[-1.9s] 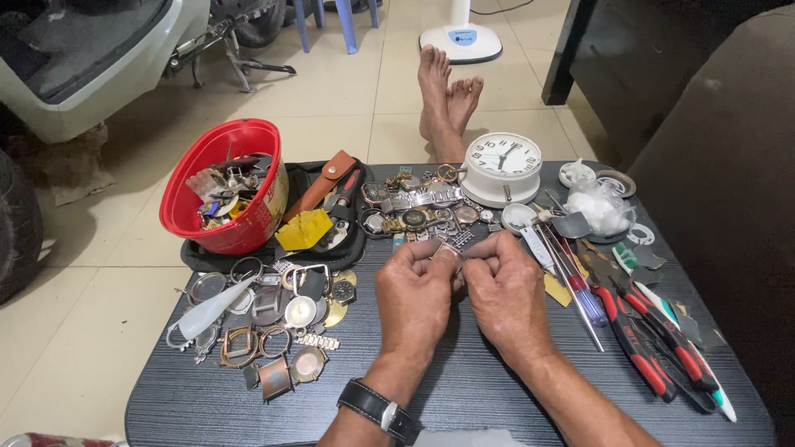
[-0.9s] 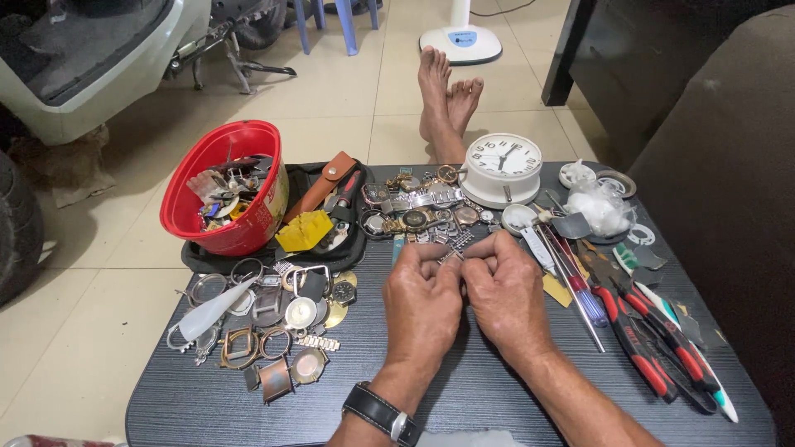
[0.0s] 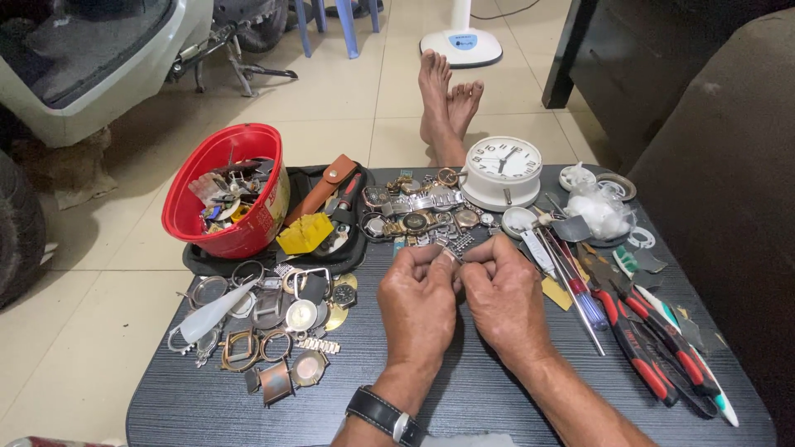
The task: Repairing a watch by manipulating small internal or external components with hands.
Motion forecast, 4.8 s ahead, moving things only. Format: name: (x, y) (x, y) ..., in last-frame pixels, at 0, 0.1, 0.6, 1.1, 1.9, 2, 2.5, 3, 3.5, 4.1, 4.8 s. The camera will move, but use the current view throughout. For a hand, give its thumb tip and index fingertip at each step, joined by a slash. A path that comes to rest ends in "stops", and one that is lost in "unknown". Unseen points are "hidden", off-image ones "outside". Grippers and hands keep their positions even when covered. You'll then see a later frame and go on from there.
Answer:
right hand: (467, 273)/(458, 265) (468, 268)/(464, 266) (464, 271)/(455, 263) (461, 275)/(454, 267) (470, 279)/(459, 271) (469, 279)/(460, 270) (468, 276)/(458, 270) (466, 279)/(457, 271) (466, 278)/(464, 285) (456, 284)/(451, 277) (462, 271)/(458, 266)

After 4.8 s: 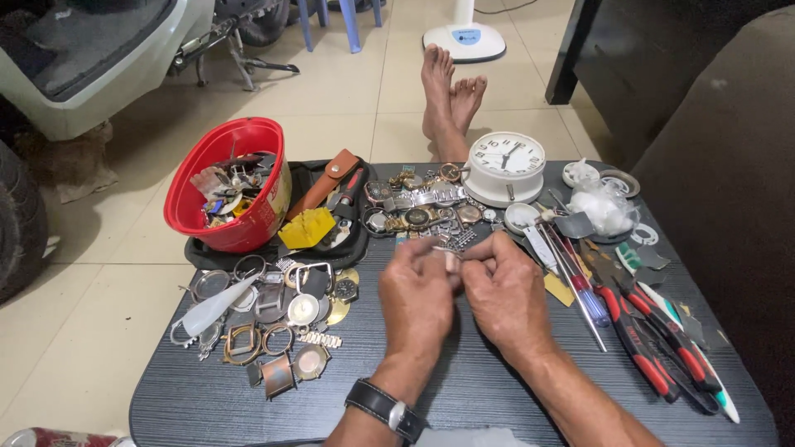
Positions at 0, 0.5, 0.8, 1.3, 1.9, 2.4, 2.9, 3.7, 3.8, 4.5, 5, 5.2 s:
left hand: (434, 258)/(440, 240) (437, 252)/(435, 240) (437, 253)/(436, 245) (439, 252)/(434, 246) (450, 261)/(454, 253) (453, 257)/(457, 248) (447, 251)/(460, 254) (451, 256)/(463, 259) (452, 257)/(460, 263) (448, 253)/(466, 262) (449, 255)/(467, 258) (446, 261)/(456, 269)
right hand: (463, 268)/(459, 264) (465, 277)/(458, 269) (466, 279)/(457, 271) (473, 268)/(467, 259) (471, 267)/(465, 255) (468, 260)/(464, 245) (473, 270)/(466, 245) (473, 259)/(470, 237) (472, 262)/(470, 245) (466, 268)/(455, 256) (470, 269)/(457, 259) (469, 266)/(461, 269)

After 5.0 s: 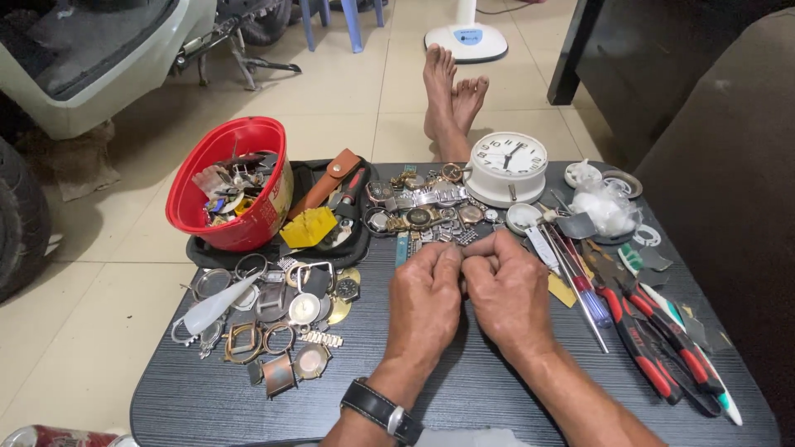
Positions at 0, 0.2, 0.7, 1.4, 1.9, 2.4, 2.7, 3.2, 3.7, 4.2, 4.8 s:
left hand: (452, 253)/(470, 257) (449, 259)/(459, 267) (447, 253)/(464, 255) (439, 251)/(455, 257) (444, 255)/(443, 246) (444, 254)/(440, 245) (446, 257)/(443, 249) (446, 249)/(444, 239) (448, 251)/(443, 242) (442, 250)/(437, 238) (451, 250)/(430, 229)

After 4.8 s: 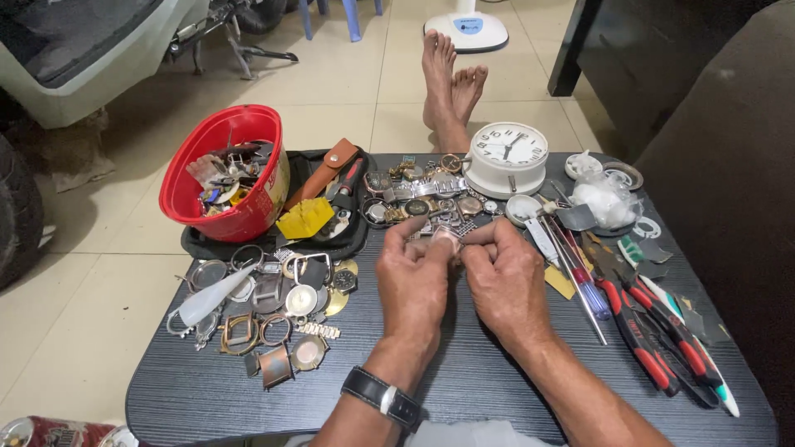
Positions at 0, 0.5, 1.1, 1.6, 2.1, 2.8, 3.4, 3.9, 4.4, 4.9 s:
left hand: (450, 241)/(430, 219) (451, 247)/(452, 231) (445, 243)/(452, 234) (444, 246)/(451, 236) (447, 251)/(463, 236) (439, 243)/(444, 233) (442, 241)/(444, 221) (447, 246)/(441, 215) (457, 255)/(456, 224) (455, 251)/(443, 218)
right hand: (469, 256)/(459, 249) (470, 258)/(460, 248) (466, 257)/(455, 249) (471, 256)/(458, 248) (469, 258)/(459, 249) (469, 257)/(456, 248) (477, 251)/(465, 248) (479, 243)/(472, 254) (478, 241)/(472, 251) (470, 255)/(461, 248)

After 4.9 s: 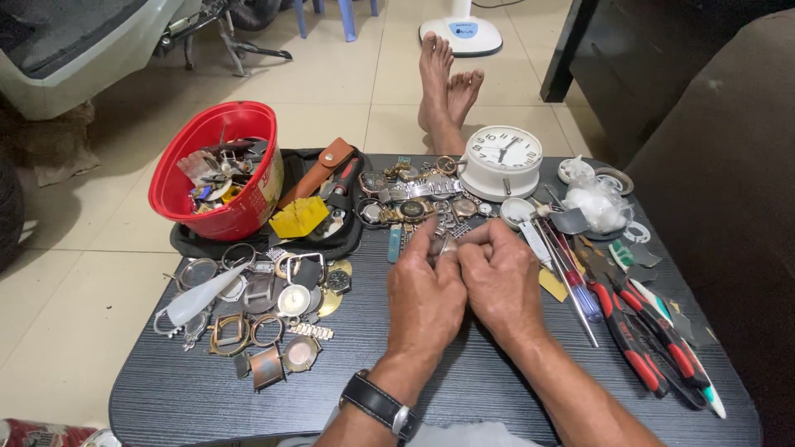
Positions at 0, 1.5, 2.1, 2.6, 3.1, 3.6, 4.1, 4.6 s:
left hand: (450, 253)/(439, 220) (446, 256)/(449, 230) (441, 252)/(434, 229) (447, 256)/(444, 231) (453, 256)/(455, 234) (445, 247)/(444, 234) (449, 257)/(456, 231) (448, 260)/(448, 234)

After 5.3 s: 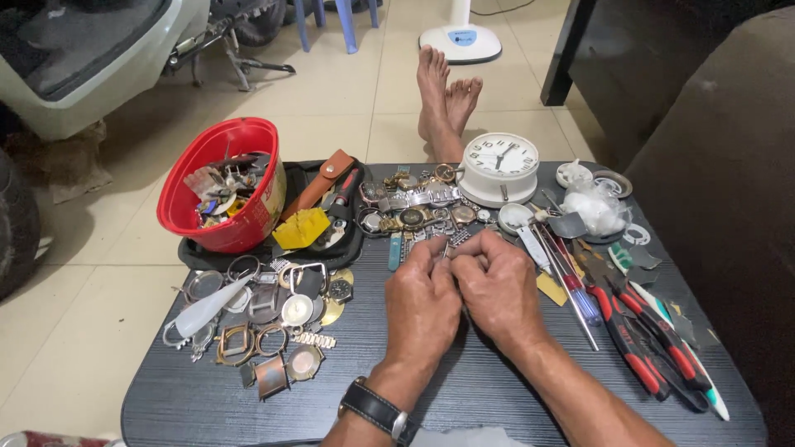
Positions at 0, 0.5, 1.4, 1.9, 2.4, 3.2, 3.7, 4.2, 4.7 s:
small rectangular metal watch case: (446, 257) (448, 255) (440, 253) (432, 245) (438, 250) (445, 256) stops
left hand: (444, 266)/(449, 240) (449, 268)/(458, 243) (433, 257)/(424, 232) (428, 248)/(419, 231) (439, 256)/(440, 242) (445, 267)/(452, 249) stops

